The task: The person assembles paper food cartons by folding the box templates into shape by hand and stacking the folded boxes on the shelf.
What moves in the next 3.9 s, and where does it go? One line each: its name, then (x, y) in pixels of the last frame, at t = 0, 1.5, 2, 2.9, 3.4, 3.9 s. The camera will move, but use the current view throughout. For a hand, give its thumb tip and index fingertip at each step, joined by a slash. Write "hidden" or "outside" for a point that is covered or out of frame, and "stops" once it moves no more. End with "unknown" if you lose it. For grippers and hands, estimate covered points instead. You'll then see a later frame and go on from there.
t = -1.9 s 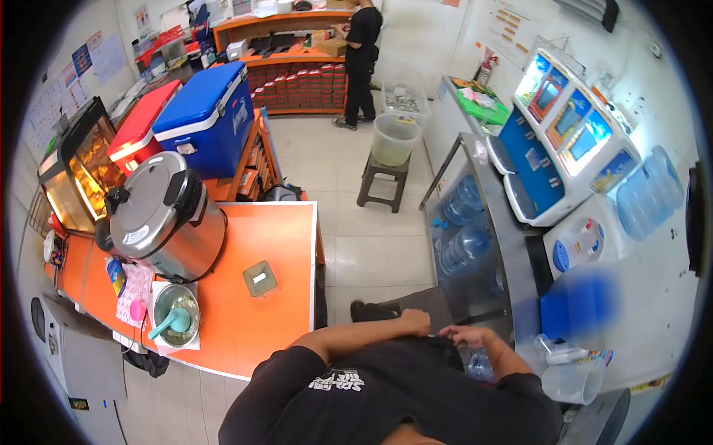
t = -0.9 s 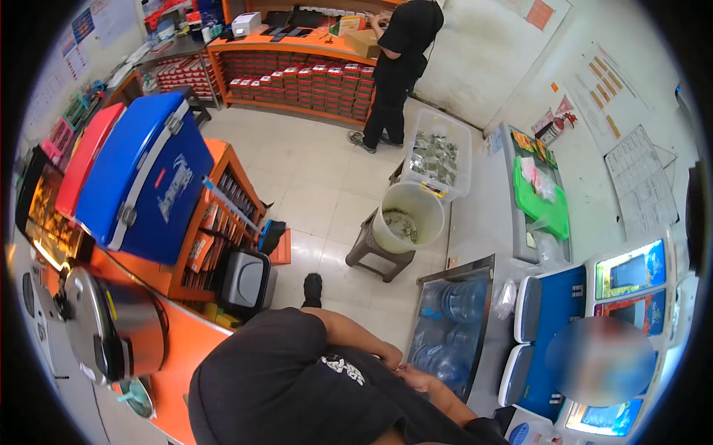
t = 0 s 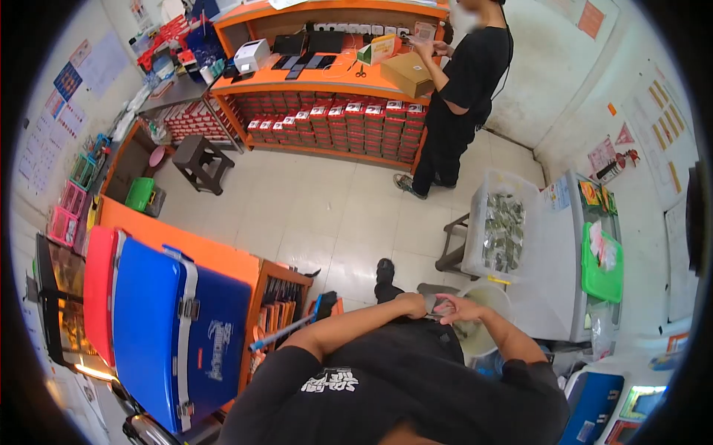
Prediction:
left hand: (422, 314)/(413, 311) (364, 127)/(364, 131) (360, 115)/(364, 120) (316, 47)/(315, 50) (306, 79)/(308, 81) (319, 49)/(321, 56)
right hand: (442, 323)/(437, 296) (424, 151)/(415, 164) (417, 157)/(410, 171) (350, 63)/(360, 65) (374, 41)/(379, 47) (379, 44)/(378, 51)

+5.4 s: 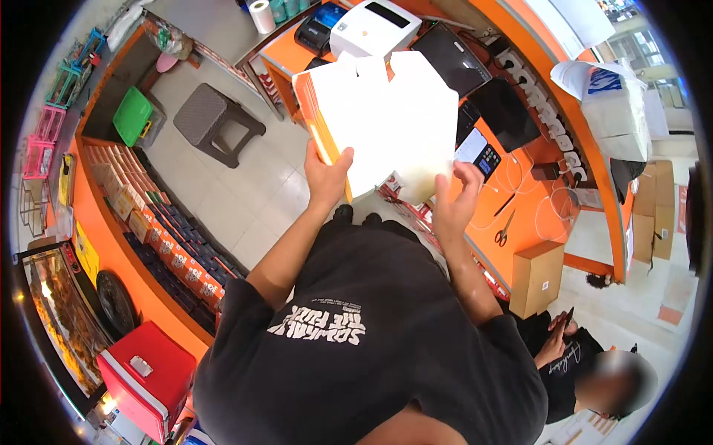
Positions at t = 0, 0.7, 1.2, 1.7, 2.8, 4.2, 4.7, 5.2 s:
stack of flat carton templates: (379, 120) (445, 166) (465, 241) (476, 261) (442, 287) (140, 132) (155, 41) (179, 6)
left hand: (350, 148)/(335, 140) (437, 165)/(423, 106) (486, 254)/(462, 245) (488, 278)/(461, 274) (447, 279)/(430, 282) (129, 134)/(140, 139) (152, 30)/(163, 35) (174, 7)/(174, 6)
right hand: (432, 174)/(453, 156) (504, 157)/(484, 135) (516, 212)/(495, 224) (538, 252)/(501, 243) (505, 281)/(501, 284) (129, 123)/(149, 97) (152, 26)/(169, 18) (183, 9)/(194, 4)

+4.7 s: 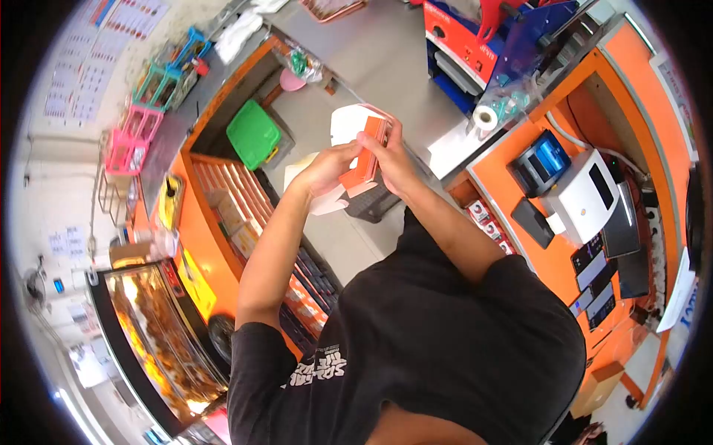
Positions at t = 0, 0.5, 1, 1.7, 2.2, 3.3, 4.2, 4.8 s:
stack of flat carton templates: (356, 150) (364, 68) (364, 66) (372, 62) (372, 62) (372, 62) hidden hidden
yellow and white paper food carton: hidden hidden (359, 11) (244, 147) (281, 271) (238, 329) (221, 247) (252, 225)
left hand: (360, 141)/(372, 146) (367, 78)/(364, 73) (334, 2)/outside (230, 159)/(226, 153) (263, 267)/(266, 273) (240, 342)/(232, 330) (225, 247)/(224, 256) (257, 218)/(250, 234)
right hand: (362, 136)/(378, 115) (376, 80)/(384, 69) (384, 71)/(399, 65) (335, 103)/(339, 89) (284, 238)/(284, 237) (249, 329)/(248, 321) (218, 245)/(220, 241) (247, 222)/(252, 223)

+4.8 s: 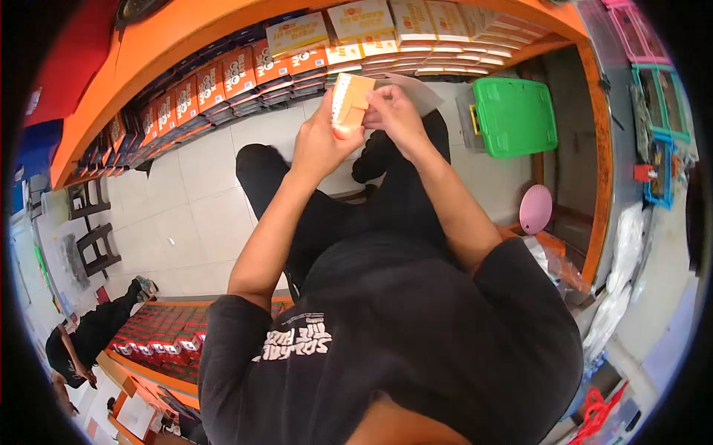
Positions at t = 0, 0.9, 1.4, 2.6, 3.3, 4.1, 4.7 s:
yellow and white paper food carton: (356, 102) (311, 111) (311, 110) (259, 115) (303, 145) (297, 160) (315, 168)
left hand: (362, 130)/(335, 87) (278, 116)/(321, 95) (272, 115)/(319, 92) (229, 118)/(266, 85) (294, 158)/(310, 127) (290, 182)/(275, 123) (317, 184)/(285, 114)
right hand: (370, 92)/(365, 96) (367, 155)/(347, 129) (333, 138)/(348, 88) (309, 140)/(294, 113) (303, 133)/(311, 64) (312, 167)/(302, 74) (319, 146)/(313, 91)

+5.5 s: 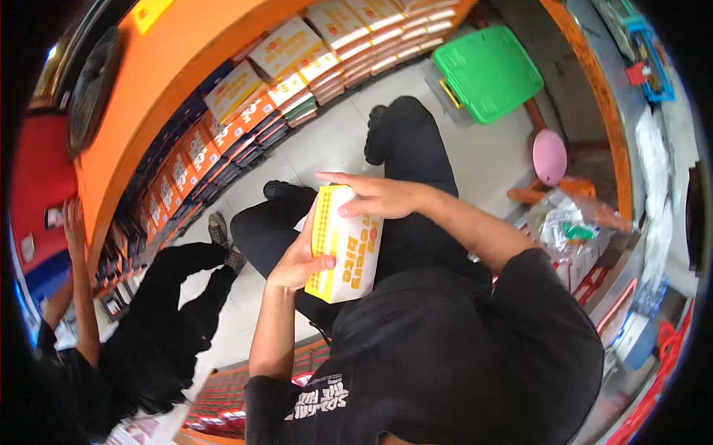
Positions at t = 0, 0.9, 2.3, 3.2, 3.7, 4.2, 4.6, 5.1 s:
yellow and white paper food carton: (344, 243) (293, 44) hidden (274, 80) (301, 47) (302, 47) (302, 47) hidden
left hand: (340, 262)/(326, 195) (288, 71)/(273, 36) unknown
right hand: (340, 202)/(319, 173) (378, 14)/(403, 29) unknown

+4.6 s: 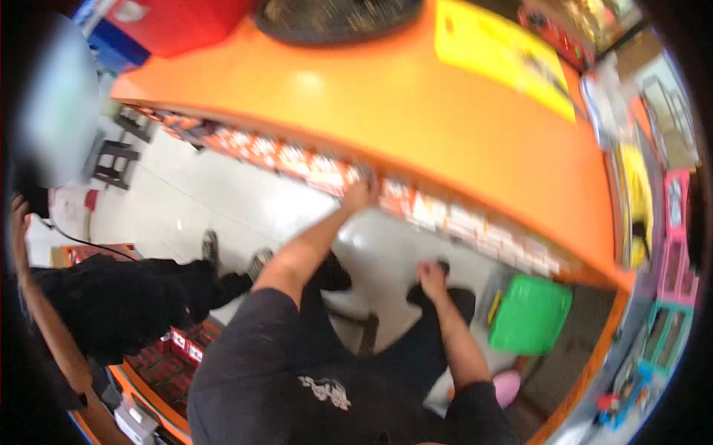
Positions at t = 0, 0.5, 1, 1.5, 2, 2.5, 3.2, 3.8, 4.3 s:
left hand: (377, 182)/(371, 182) (251, 261)/(251, 263) (194, 278)/(200, 277) unknown
right hand: (417, 265)/(419, 264) (402, 249)/(404, 247) (224, 190)/(249, 184) (261, 138)/(290, 145) (338, 179)/(350, 185) (294, 237)/(309, 231) unknown

